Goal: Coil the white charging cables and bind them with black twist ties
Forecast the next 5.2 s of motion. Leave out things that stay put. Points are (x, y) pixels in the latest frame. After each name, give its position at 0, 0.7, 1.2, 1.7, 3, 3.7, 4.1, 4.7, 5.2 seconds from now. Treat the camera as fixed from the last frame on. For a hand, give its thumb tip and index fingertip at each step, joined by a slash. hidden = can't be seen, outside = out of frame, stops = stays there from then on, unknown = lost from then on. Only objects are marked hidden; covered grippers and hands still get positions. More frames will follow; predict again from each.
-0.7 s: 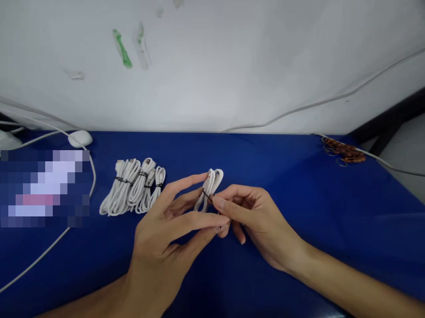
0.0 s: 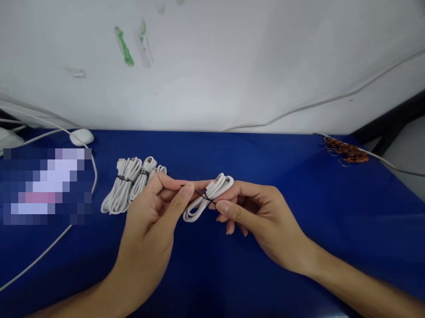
coiled white charging cable: (208, 197) (206, 205) (208, 197) (207, 200) (219, 222) (212, 211) (216, 197) (209, 205) (208, 203)
black twist tie: (206, 197) (202, 206) (207, 195) (203, 201) (206, 214) (204, 214) (208, 208) (213, 201) (217, 195)
left hand: (197, 179)/(191, 192) (207, 181)/(204, 187) (210, 183)/(210, 180) (210, 185)/(211, 189) (223, 193)/(226, 208) (217, 189)/(214, 198) (231, 209)/(227, 191) (224, 193)/(228, 192) (220, 189)/(222, 186)
right hand: (212, 206)/(215, 212) (209, 215)/(219, 229) (211, 202)/(212, 206) (210, 211)/(209, 216) (217, 216)/(221, 216) (218, 213)/(218, 221) (223, 200)/(222, 206) (226, 201)/(218, 202) (225, 196)/(220, 195)

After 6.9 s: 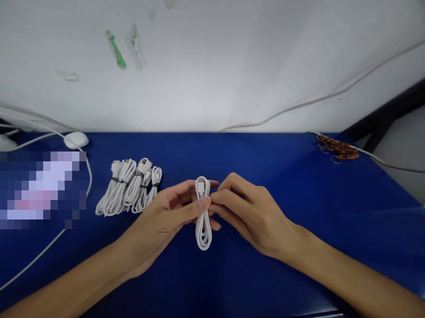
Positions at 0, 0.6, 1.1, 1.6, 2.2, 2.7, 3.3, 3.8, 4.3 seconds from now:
coiled white charging cable: (203, 212) (211, 220) (209, 207) (214, 201) (213, 212) (210, 202) (208, 199) (200, 212) (202, 223)
black twist tie: hidden hidden hidden hidden hidden hidden (208, 206) (206, 218) (210, 210)
left hand: (216, 195)/(222, 183) (222, 213)/(221, 195) (208, 209)/(219, 194) (196, 203)/(210, 186) (223, 216)/(225, 205) (214, 208)/(213, 209) (199, 180)/(204, 211) (213, 190)/(204, 216) (216, 195)/(215, 202)
right hand: (214, 204)/(209, 207) (214, 202)/(225, 227) (213, 196)/(232, 225) (223, 190)/(232, 215) (218, 206)/(236, 230) (215, 195)/(229, 224) (214, 198)/(223, 222) (214, 212)/(222, 233) (217, 211)/(226, 232)

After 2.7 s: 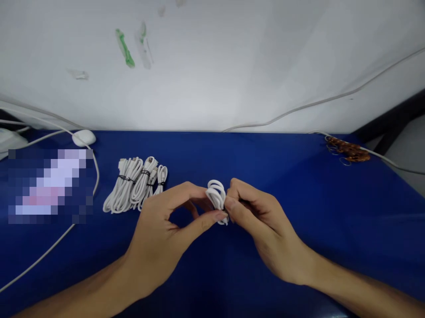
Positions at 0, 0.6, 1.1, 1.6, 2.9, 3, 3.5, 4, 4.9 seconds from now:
coiled white charging cable: (218, 201) (215, 198) (208, 211) (210, 222) (216, 212) (214, 214) (216, 211) (213, 217) (214, 220)
black twist tie: hidden (216, 206) (214, 218) (218, 210) (220, 201) (219, 201) (222, 199) hidden hidden
left hand: (221, 208)/(221, 208) (207, 179)/(212, 210) (221, 189)/(212, 216) (225, 194)/(222, 201) (223, 207)/(218, 187) (221, 205)/(214, 186) (225, 212)/(224, 202) (226, 213)/(219, 210) (222, 211)/(218, 214)
right hand: (223, 195)/(237, 224) (222, 198)/(231, 222) (222, 212)/(230, 233) (225, 210)/(234, 232) (218, 199)/(223, 216) (215, 201)/(226, 219) (215, 202)/(230, 221) (214, 207)/(234, 225) (213, 208)/(237, 225)

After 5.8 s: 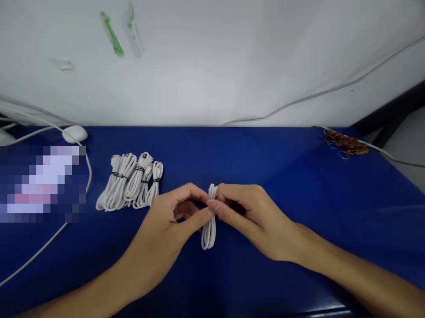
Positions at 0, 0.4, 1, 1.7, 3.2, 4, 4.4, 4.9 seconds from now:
right hand: (205, 206)/(234, 221) (205, 204)/(233, 220) (205, 205)/(232, 220) (205, 205)/(231, 220) (209, 205)/(230, 221) (209, 203)/(230, 221) (209, 202)/(229, 220) (209, 200)/(222, 224)

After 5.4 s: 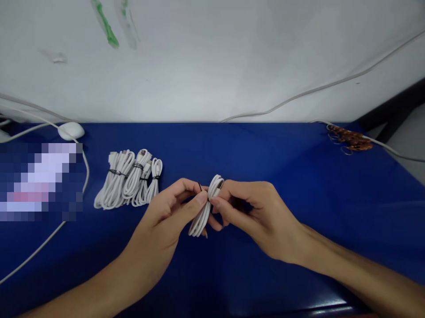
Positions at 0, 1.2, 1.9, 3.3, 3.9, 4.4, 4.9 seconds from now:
coiled white charging cable: (206, 207) (202, 198) (207, 207) (214, 196) (205, 197) (209, 202) (216, 195)
black twist tie: (208, 200) (205, 192) (213, 197) hidden (212, 191) stops
left hand: (221, 191)/(211, 203) (204, 179)/(211, 179) (219, 190)/(209, 178) (212, 201)/(219, 200) (220, 189)/(218, 196) (220, 196)/(222, 201) (219, 198)/(214, 204)
right hand: (211, 201)/(226, 227) (215, 191)/(214, 205) (211, 206)/(219, 213) (215, 189)/(234, 211) (212, 199)/(211, 194) (217, 191)/(227, 212) (217, 190)/(230, 211)

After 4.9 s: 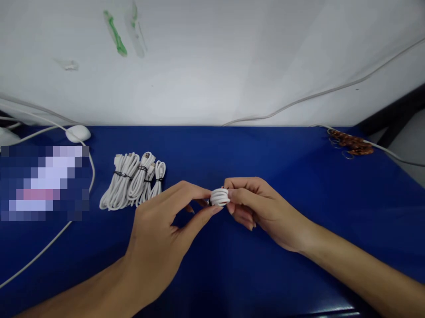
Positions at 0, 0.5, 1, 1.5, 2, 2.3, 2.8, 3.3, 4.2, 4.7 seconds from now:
coiled white charging cable: (219, 197) (211, 202) (213, 192) (211, 191) (208, 196) (211, 200) (213, 202) (219, 199) (220, 207) (216, 203)
left hand: (222, 200)/(217, 205) (221, 195)/(220, 203) (220, 200)/(219, 197) (220, 200)/(216, 196) (224, 203)/(216, 205) (225, 203)/(227, 199) (222, 207)/(215, 178) (227, 198)/(230, 178) (225, 193)/(237, 186) (220, 187)/(231, 180)
right hand: (220, 193)/(233, 213) (217, 192)/(221, 203) (216, 189)/(229, 205) (212, 192)/(226, 206) (210, 199)/(219, 209) (213, 196)/(222, 201) (213, 197)/(232, 209) (214, 201)/(234, 190) (214, 198)/(215, 189) (216, 192)/(212, 183)

